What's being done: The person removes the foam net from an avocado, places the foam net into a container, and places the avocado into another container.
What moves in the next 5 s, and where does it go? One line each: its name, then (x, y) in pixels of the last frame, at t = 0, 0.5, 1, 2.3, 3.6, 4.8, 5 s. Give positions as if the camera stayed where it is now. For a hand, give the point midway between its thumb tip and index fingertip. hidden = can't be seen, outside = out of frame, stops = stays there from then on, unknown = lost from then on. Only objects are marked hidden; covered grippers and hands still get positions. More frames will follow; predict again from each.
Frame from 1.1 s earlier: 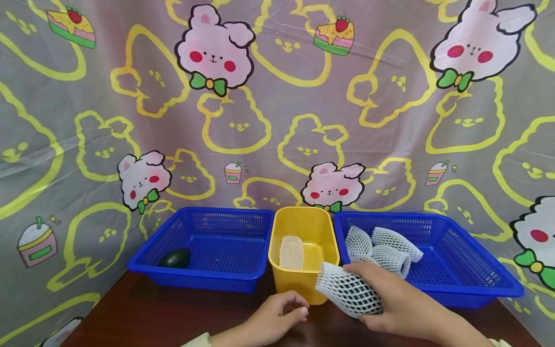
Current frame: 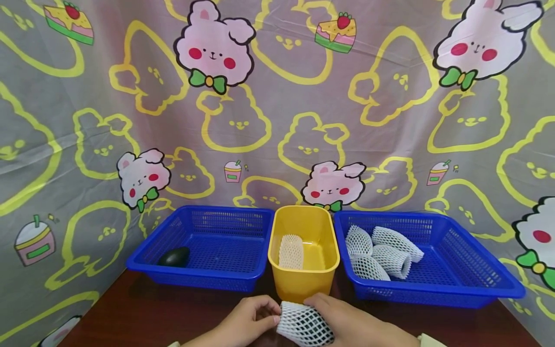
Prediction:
dark green avocado: (311, 327) (309, 330) (309, 328) (311, 328) (305, 328) (283, 320) (281, 321)
left hand: (281, 319) (277, 324) (279, 327) (292, 328) (288, 331) (284, 326) (283, 327)
right hand: (306, 329) (303, 332) (303, 330) (318, 333) (317, 335) (327, 327) (328, 327)

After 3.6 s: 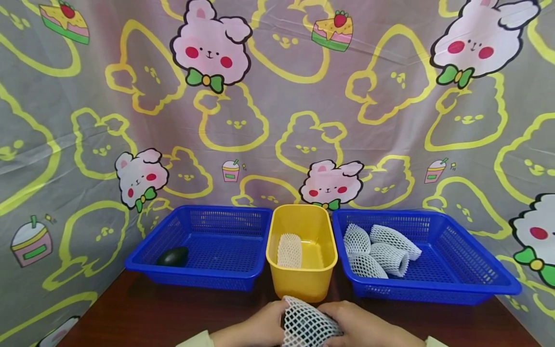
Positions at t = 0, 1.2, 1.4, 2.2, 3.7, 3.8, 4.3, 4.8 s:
dark green avocado: (304, 327) (281, 319) (279, 319) (278, 319) (266, 314) stops
white foam net sleeve: (310, 325) (310, 323) (312, 323) (311, 324) (328, 310) (327, 308) (320, 270) (313, 224)
left hand: (286, 330) (282, 325) (281, 325) (279, 326) (264, 322) stops
right hand: (315, 334) (325, 325) (326, 325) (322, 324) (339, 316) (340, 313) (333, 276) (325, 231)

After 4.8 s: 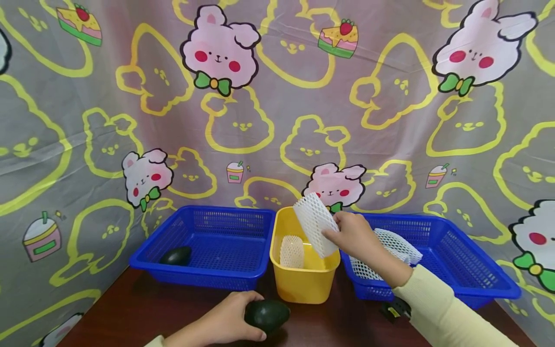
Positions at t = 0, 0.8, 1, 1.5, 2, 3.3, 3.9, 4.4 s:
dark green avocado: (266, 314) (266, 314) (266, 313) (265, 312) hidden (258, 305) (243, 280) (228, 254)
white foam net sleeve: (317, 225) (309, 234) (310, 237) (309, 242) (310, 252) stops
right hand: (328, 232) (317, 234) (315, 236) (314, 237) (314, 236) (299, 240) (292, 240) (274, 256)

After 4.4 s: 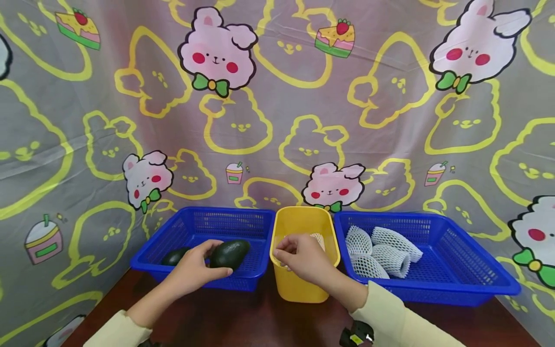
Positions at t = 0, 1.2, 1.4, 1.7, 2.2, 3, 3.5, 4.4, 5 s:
dark green avocado: (228, 254) (200, 233) (200, 234) (200, 234) (203, 238) (206, 242) stops
left hand: (228, 258) (199, 237) (198, 237) (198, 239) (201, 243) (204, 246) (205, 245) stops
right hand: (274, 255) (250, 290) (252, 285) (254, 277) (255, 275) (255, 275) (255, 276) (254, 276) (253, 281)

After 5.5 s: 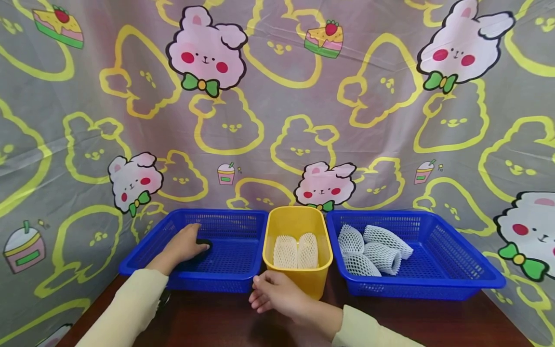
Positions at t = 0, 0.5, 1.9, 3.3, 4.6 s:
left hand: (203, 237) (214, 234) (289, 269) (354, 295) (353, 281)
right hand: (252, 284) (266, 279) (338, 238) (382, 236) (376, 252)

